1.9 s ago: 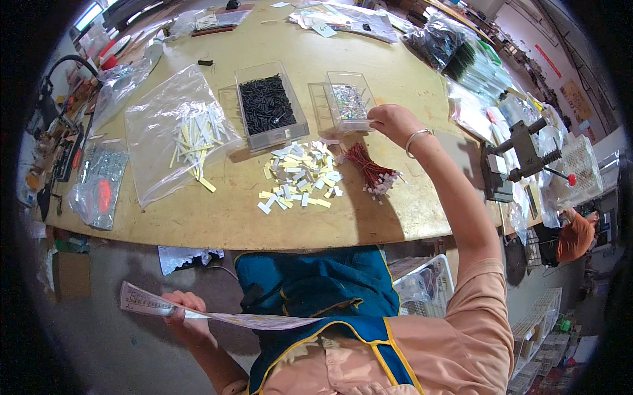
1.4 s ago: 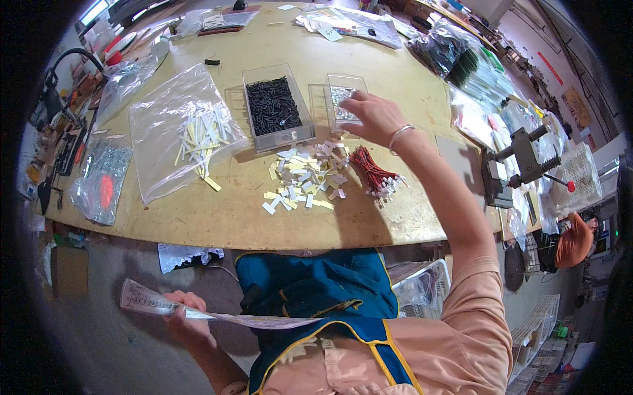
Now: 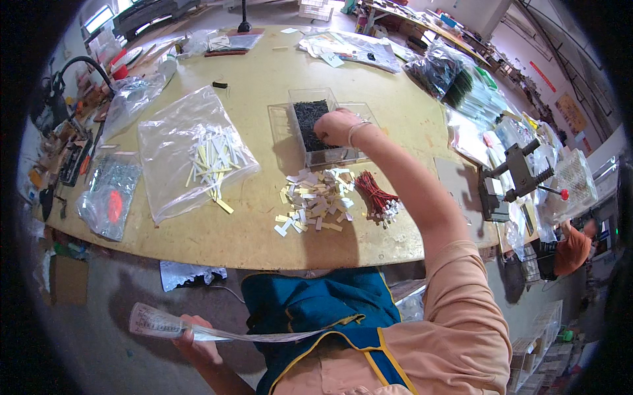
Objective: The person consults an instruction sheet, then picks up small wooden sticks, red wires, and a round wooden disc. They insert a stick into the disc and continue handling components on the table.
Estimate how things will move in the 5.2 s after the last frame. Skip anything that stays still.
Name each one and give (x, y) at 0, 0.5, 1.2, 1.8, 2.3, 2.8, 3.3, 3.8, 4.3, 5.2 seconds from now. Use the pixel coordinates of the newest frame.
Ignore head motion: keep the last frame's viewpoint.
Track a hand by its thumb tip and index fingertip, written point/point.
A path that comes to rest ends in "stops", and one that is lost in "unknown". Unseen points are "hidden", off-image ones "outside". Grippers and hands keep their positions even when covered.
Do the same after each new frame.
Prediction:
printed instruction sheet: (228, 335) (227, 329) (222, 323) (213, 332) (220, 333) (251, 287) (273, 274) (284, 272) (303, 266) (306, 274)
clear plastic bag of yellow and white strips: (195, 153) (195, 153) (195, 153) (211, 156) (222, 156) stops
left hand: (183, 329)/(189, 326) (185, 323)/(184, 315) (181, 320)/(179, 309) (179, 330)/(178, 322) (184, 329)/(176, 317) (217, 302)/(199, 273) (252, 297)/(229, 267) (257, 291)/(242, 268) (282, 284)/(273, 264) (287, 283)/(276, 267)
right hand: (329, 138)/(327, 136) (337, 137)/(334, 137) (279, 144)/(269, 137) (276, 166)/(276, 166) (329, 186)/(324, 166) (387, 231)/(385, 216) (384, 220)/(384, 202) (379, 209)/(380, 190) (366, 267)/(372, 238) (356, 262)/(356, 243)

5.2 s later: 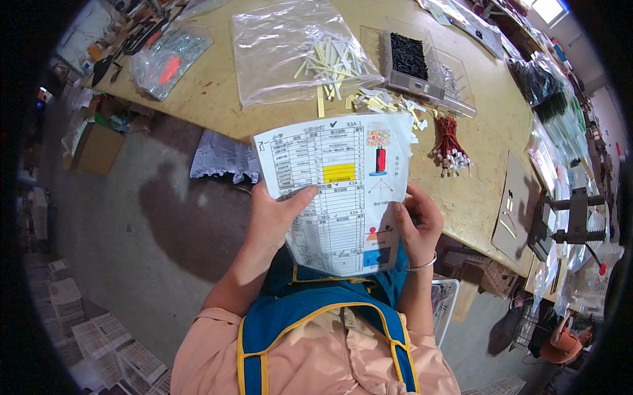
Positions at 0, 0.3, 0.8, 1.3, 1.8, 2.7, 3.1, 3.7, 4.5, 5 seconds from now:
left hand: (313, 191)/(310, 170) (314, 193)/(309, 169) (310, 191)/(304, 167) (303, 188)/(291, 157) (315, 191)/(312, 170) (317, 189)/(314, 170) (314, 190)/(314, 170) (316, 188)/(313, 166) (316, 189)/(314, 168) (306, 184)/(302, 162)
right hand: (395, 207)/(405, 186) (395, 208)/(404, 187) (392, 209)/(401, 187) (466, 214)/(472, 208) (476, 206)/(480, 201) (472, 207)/(477, 203) (474, 207)/(479, 203) (479, 208)/(489, 204) (478, 207)/(484, 203) (472, 212)/(478, 206)

